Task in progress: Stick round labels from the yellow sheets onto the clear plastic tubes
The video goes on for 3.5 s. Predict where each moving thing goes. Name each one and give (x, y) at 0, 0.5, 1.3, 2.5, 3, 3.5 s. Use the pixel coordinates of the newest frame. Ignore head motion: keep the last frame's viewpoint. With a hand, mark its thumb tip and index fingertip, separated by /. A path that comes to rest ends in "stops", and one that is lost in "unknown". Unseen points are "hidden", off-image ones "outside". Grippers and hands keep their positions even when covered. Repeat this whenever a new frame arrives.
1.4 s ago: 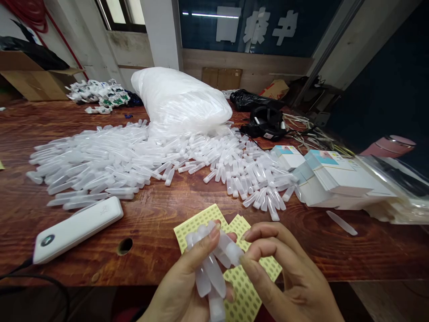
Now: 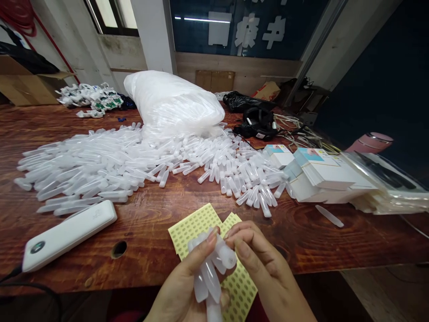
bunch of clear plastic tubes: (210, 266) (210, 267) (210, 266) outside hidden hidden
left hand: (219, 237)/(225, 247) (218, 238)/(221, 243) (217, 235)/(217, 236) outside (293, 314)/(299, 293) (189, 243)/(192, 215)
right hand: (237, 239)/(229, 258) (238, 264)/(242, 265) (246, 259)/(248, 264) outside outside (244, 250)/(234, 237)

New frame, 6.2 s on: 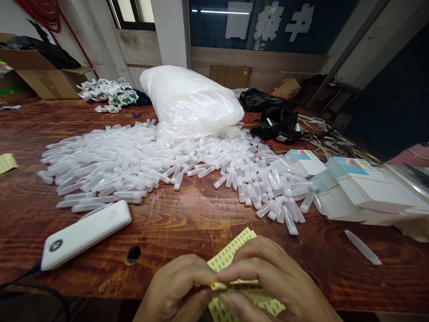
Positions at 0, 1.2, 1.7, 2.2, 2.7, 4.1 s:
yellow label sheet: (238, 285) (241, 291) (240, 295) (241, 297) (239, 294) (237, 297)
left hand: (216, 287)/(226, 295) (216, 284)/(221, 294) (220, 289)/(225, 296) (217, 293)/(226, 297) (222, 291)/(234, 301) (223, 298)/(238, 299)
right hand: (226, 289)/(221, 281) (233, 287)/(231, 285) (233, 289)/(234, 293) (235, 286)/(239, 290) (237, 288)/(232, 288) (241, 289)/(240, 292)

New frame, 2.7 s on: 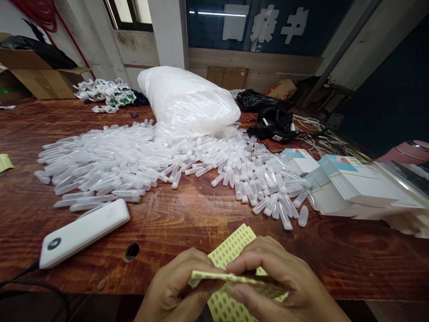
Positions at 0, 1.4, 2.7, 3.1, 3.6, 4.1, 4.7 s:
yellow label sheet: (233, 280) (230, 283) (230, 290) (231, 290) (230, 295) (229, 298) (229, 293)
left hand: (218, 281)/(229, 289) (219, 286)/(233, 287) (214, 295)/(232, 286) (218, 293)/(232, 286) (216, 301)/(232, 293) (213, 303)/(230, 296) (228, 300)/(241, 302)
right hand: (233, 278)/(227, 277) (236, 279)/(235, 280) (239, 280)/(240, 285) (238, 292)/(238, 287) (238, 288)/(245, 294) (243, 291)/(250, 297) (245, 294)/(246, 292)

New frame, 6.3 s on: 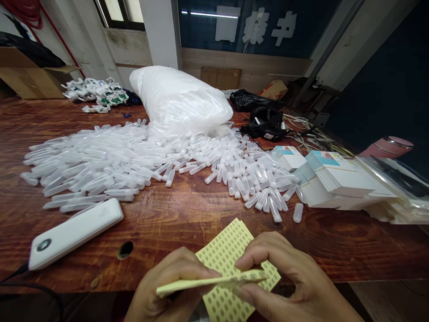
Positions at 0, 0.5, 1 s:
right hand: (239, 280)/(239, 275) (239, 274)/(250, 289) (239, 275)/(246, 277)

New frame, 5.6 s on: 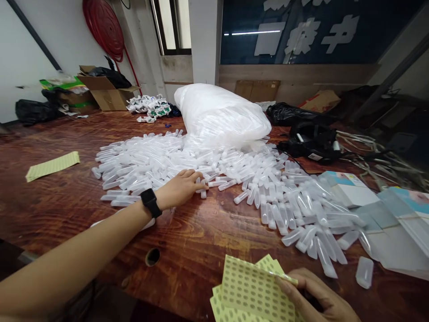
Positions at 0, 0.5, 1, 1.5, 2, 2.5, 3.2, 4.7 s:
yellow label sheet: hidden hidden (267, 311) (247, 310) (248, 317) (245, 320) (264, 319) (252, 303)
clear plastic tube: (200, 182) (206, 219) (229, 301) outside outside outside outside (224, 302)
left hand: (195, 190)/(207, 191) (213, 224)/(215, 228) (240, 311)/(247, 304) outside outside outside outside (236, 317)/(238, 314)

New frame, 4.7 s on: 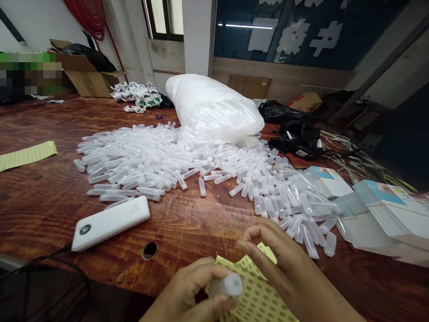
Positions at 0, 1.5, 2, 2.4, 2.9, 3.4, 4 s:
yellow label sheet: (253, 284) (254, 276) (261, 275) (260, 275) (253, 277) (245, 276) (242, 269)
clear plastic tube: (226, 286) (218, 247) (223, 271) (223, 274) (222, 282) (178, 183) (235, 296)
clear plastic tube: (202, 187) (238, 253) (249, 279) (249, 282) (247, 293) (180, 186) (249, 297)
clear plastic tube: (181, 181) (181, 181) (181, 181) (181, 181) (181, 181) (177, 178) (225, 299)
left hand: (239, 298)/(238, 296) (224, 251)/(222, 257) (230, 276)/(230, 283) (230, 283)/(232, 285) (237, 292)/(236, 296) (184, 184)/(184, 182) (226, 291)/(242, 293)
right hand: (246, 242)/(246, 254) (265, 254)/(266, 270) (263, 276)/(264, 287) (265, 279)/(262, 289) (262, 260)/(255, 258) (264, 256)/(257, 260) (230, 233)/(233, 240)

